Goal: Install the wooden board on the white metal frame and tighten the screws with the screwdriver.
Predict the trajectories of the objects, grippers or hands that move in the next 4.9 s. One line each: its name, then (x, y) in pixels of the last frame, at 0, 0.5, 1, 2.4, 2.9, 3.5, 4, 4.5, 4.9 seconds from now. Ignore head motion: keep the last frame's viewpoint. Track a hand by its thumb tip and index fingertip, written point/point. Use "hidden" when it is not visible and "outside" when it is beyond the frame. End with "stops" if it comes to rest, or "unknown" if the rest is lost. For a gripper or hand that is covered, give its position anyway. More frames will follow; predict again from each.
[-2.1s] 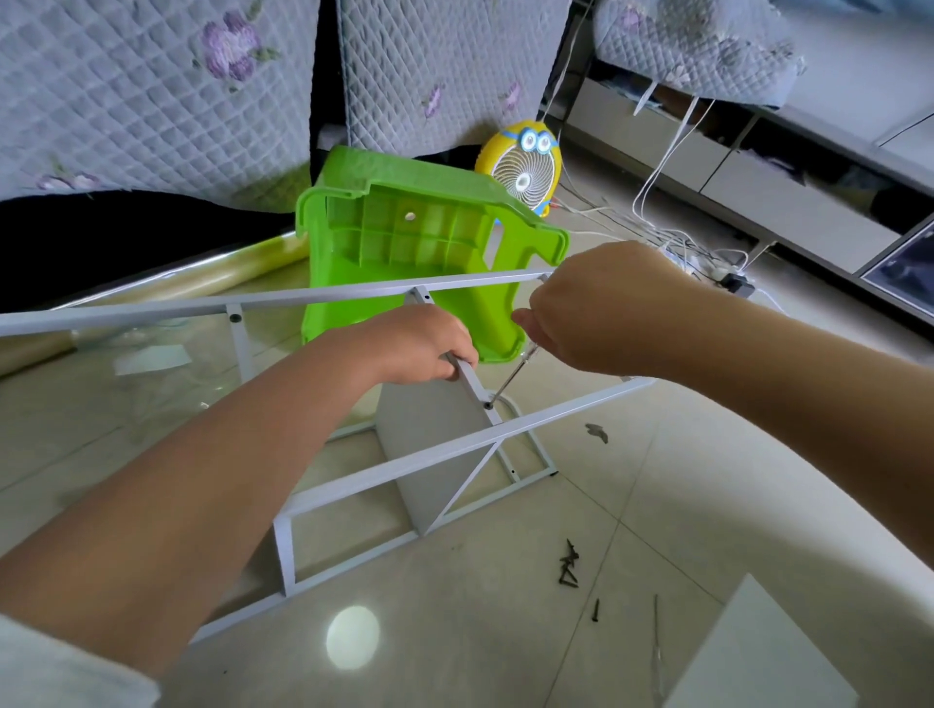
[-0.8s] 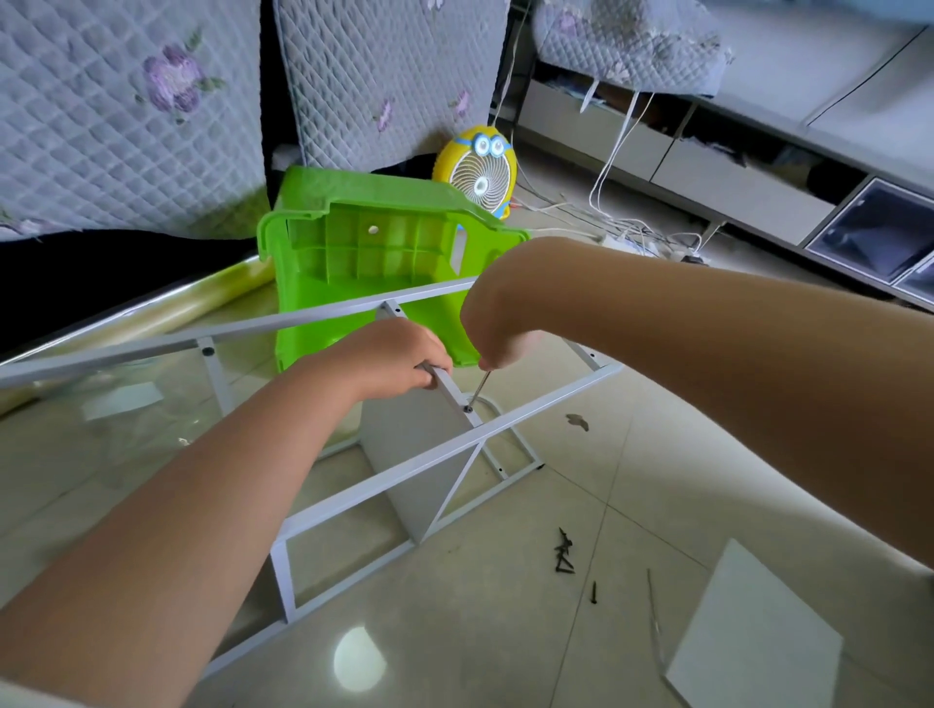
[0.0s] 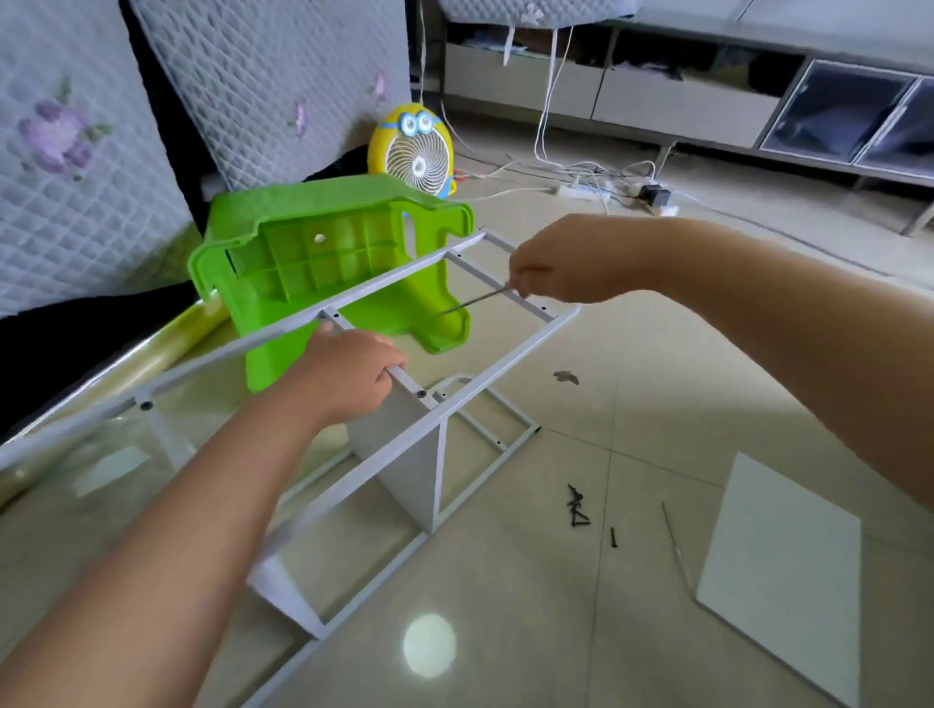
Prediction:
white metal shelf frame with boards: (397, 445) (407, 425) (409, 430) (418, 498) (397, 457) stops
clear-handled screwdriver: (496, 292) (582, 437) (633, 523) (615, 506) stops
black screw: (613, 537) (613, 537) (613, 537) (474, 349) (394, 323) (393, 326) (401, 320) (374, 320) (359, 327)
left hand: (391, 355)/(406, 363) (513, 365)/(508, 327) (506, 390)/(506, 374) (462, 412)/(461, 414) (350, 351)/(365, 328) (356, 345)/(379, 332) (355, 341)/(381, 341) (354, 336)/(356, 327) (336, 335)/(353, 334)
right hand: (507, 272)/(520, 288) (671, 491)/(669, 496) (649, 529)/(653, 531) (481, 349)/(489, 350) (406, 323)/(407, 333) (403, 330)/(403, 336) (412, 324)/(416, 331) (387, 311)/(374, 314) (372, 313)/(372, 328)

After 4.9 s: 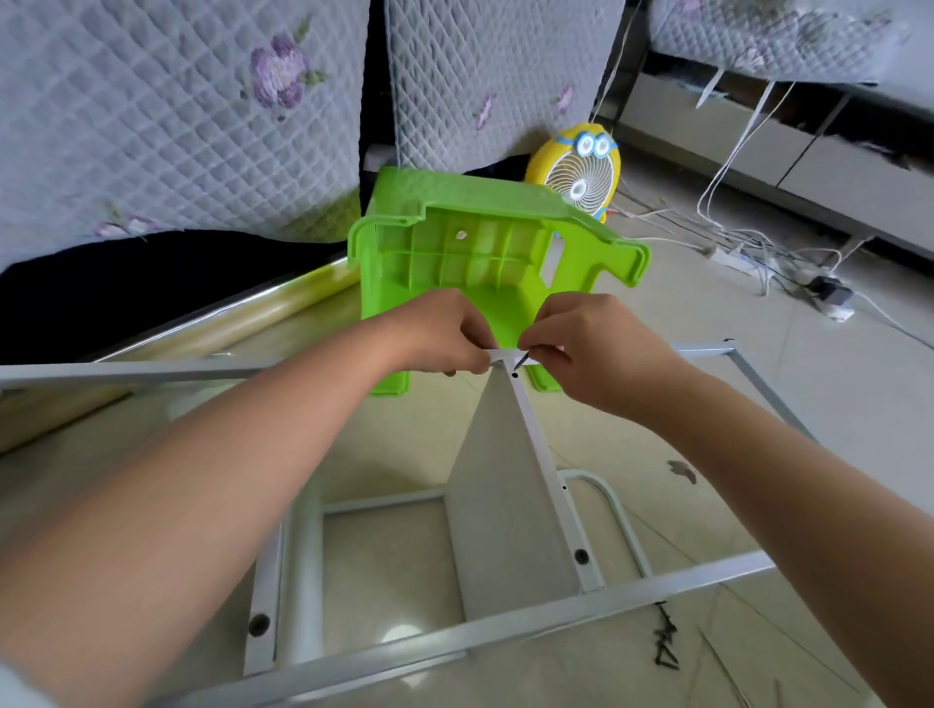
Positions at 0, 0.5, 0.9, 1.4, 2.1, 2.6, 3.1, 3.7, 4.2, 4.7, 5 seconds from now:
left hand: (484, 356)/(500, 360) (473, 351)/(482, 352) (472, 352)/(463, 360) (476, 345)/(479, 341) stops
right hand: (541, 349)/(531, 364) (524, 347)/(497, 349) (521, 357)/(511, 362) (523, 360)/(513, 366) (520, 352)/(510, 360) (500, 338)/(529, 361) (526, 365)/(509, 360) (506, 335)/(548, 360) (514, 353)/(510, 357) (518, 353)/(508, 365) (505, 346)/(532, 365)

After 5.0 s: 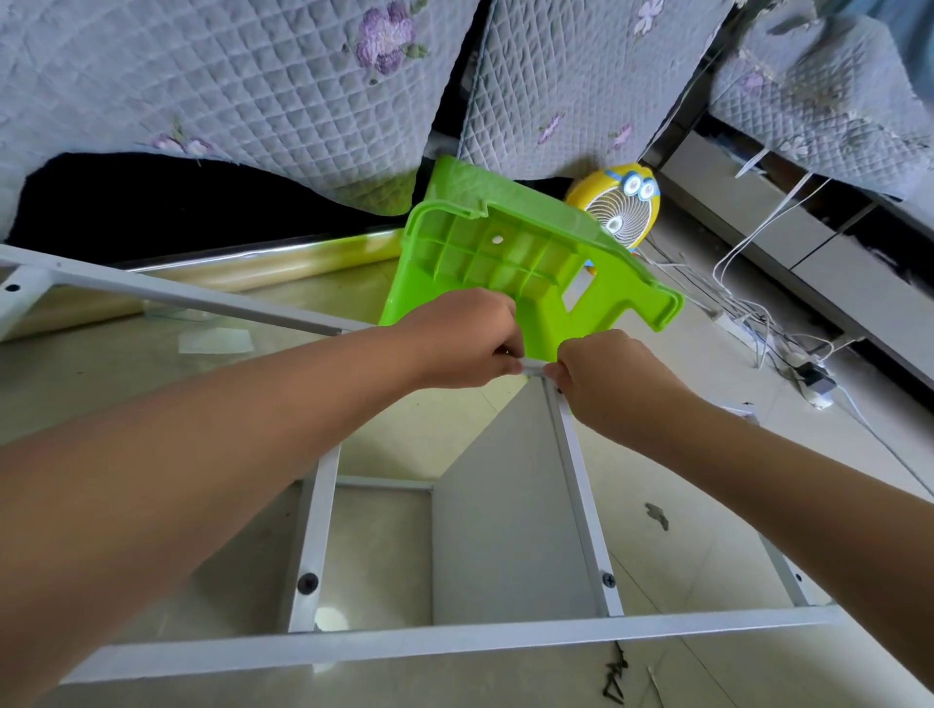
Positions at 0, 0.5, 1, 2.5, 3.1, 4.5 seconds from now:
left hand: (530, 353)/(527, 352) (544, 380)/(533, 371) (537, 365)/(518, 360) (522, 360)/(492, 346) (515, 353)/(490, 363) (518, 354)/(489, 355)
right hand: (552, 359)/(581, 383) (560, 361)/(570, 386) (582, 373)/(559, 385) (578, 387)/(581, 395) (551, 345)/(590, 393) (552, 372)/(551, 377)

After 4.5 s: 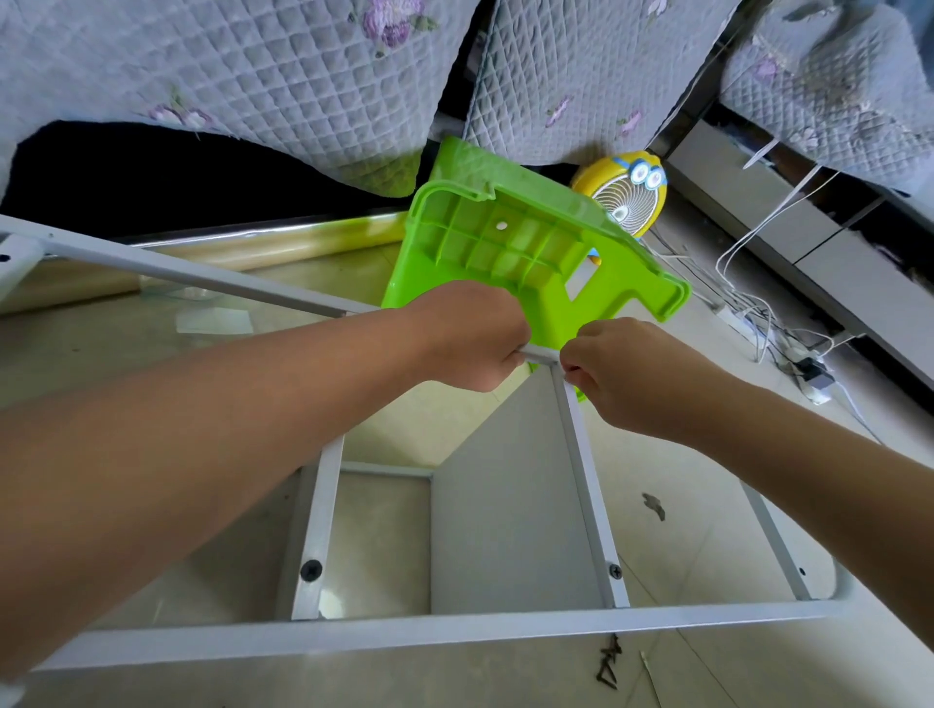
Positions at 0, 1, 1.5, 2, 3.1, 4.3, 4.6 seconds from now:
white metal shelf frame with boards: (515, 505) (513, 504) (514, 505) (510, 500) (586, 524) (530, 529) (516, 520)
clear-handled screwdriver: (651, 680) (651, 680) (651, 680) (651, 680) (662, 707) (832, 408) (750, 341)
left hand: (525, 339)/(494, 339) (524, 339)/(495, 338) (527, 338)/(498, 337) (522, 335)/(495, 335) (782, 620)/(790, 595) (562, 358)/(545, 326) (536, 350)/(536, 336)
right hand: (559, 357)/(558, 363) (585, 385)/(569, 386) (560, 337)/(587, 381) (601, 371)/(601, 374) outside (729, 380)/(725, 380) (680, 333)/(680, 328)

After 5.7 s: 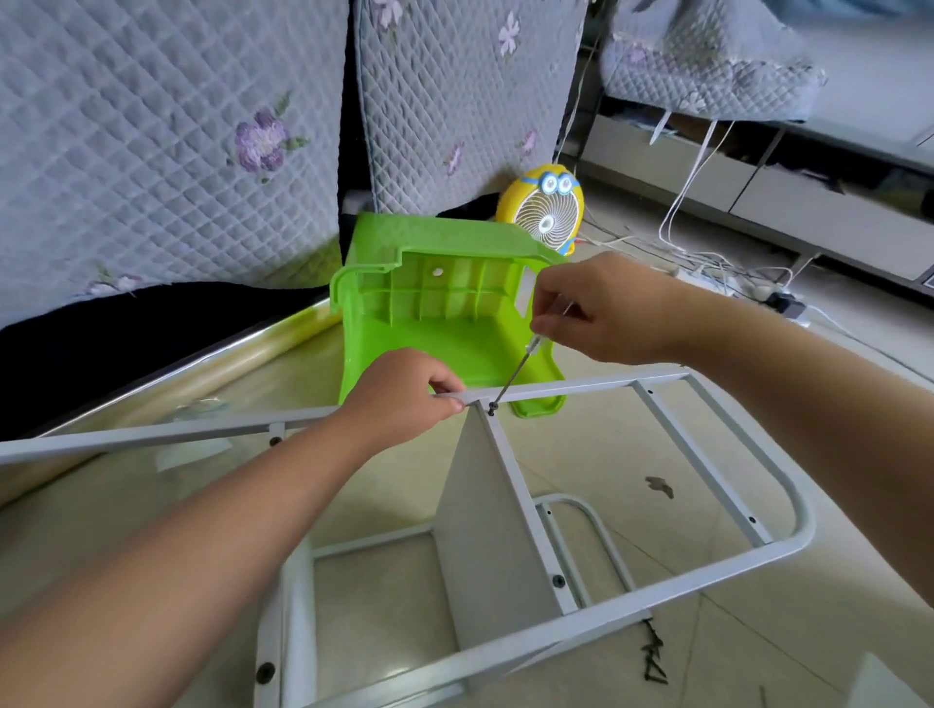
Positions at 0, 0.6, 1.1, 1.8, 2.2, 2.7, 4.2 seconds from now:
right hand: (525, 317)/(533, 313) (510, 300)/(501, 297) (480, 279)/(552, 288) (508, 303)/(548, 307) (513, 314)/(511, 307) (501, 291)/(573, 308) (534, 309)/(517, 310)

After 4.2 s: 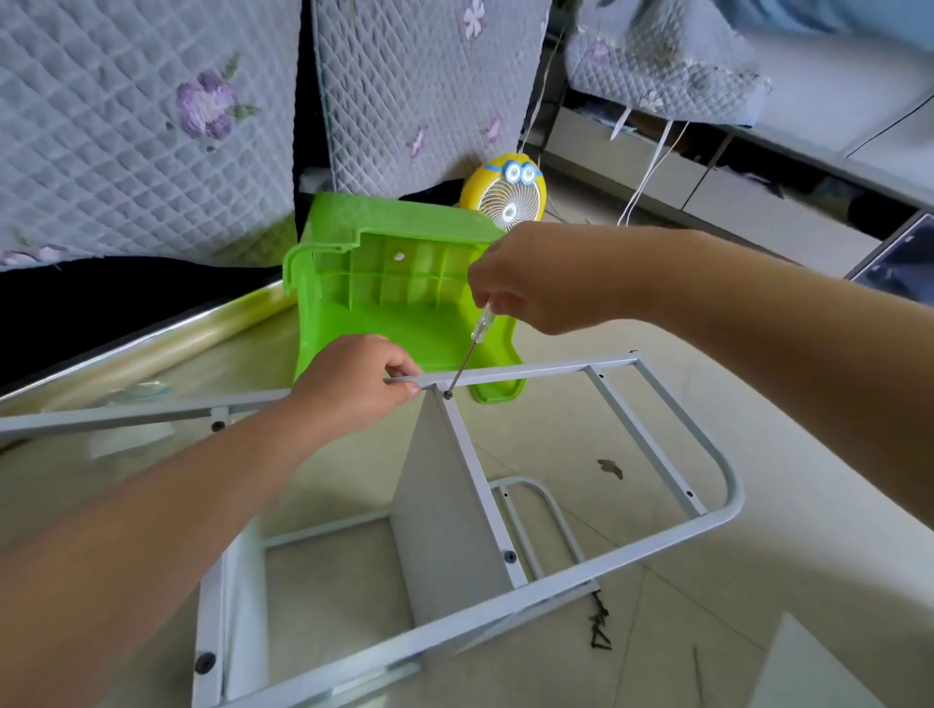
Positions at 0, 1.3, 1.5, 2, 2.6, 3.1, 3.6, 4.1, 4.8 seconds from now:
white metal shelf frame with boards: (445, 517) (443, 519) (444, 522) (445, 528) (484, 537) (517, 542) (508, 546) (483, 577) (397, 595)
clear-handled screwdriver: (479, 333) (472, 342) (477, 342) (529, 337) (773, 492) (675, 659) (668, 671) stops
black screw: (448, 394) (446, 398) (446, 400) (428, 392) stops
left hand: (417, 375)/(418, 362) (414, 379)/(418, 366) (415, 379)/(417, 366) (415, 374)/(415, 368) (693, 473)/(663, 428) (742, 527)/(681, 493) (702, 500)/(654, 448) (445, 608)/(399, 642) (342, 420)/(290, 436)
right hand: (488, 295)/(472, 296) (458, 306)/(508, 317) (478, 304)/(507, 327) (540, 299)/(556, 336) (774, 503)/(755, 501) (690, 673)/(678, 673) (728, 556)/(735, 540) (550, 566)/(557, 555) (443, 415)/(472, 420)

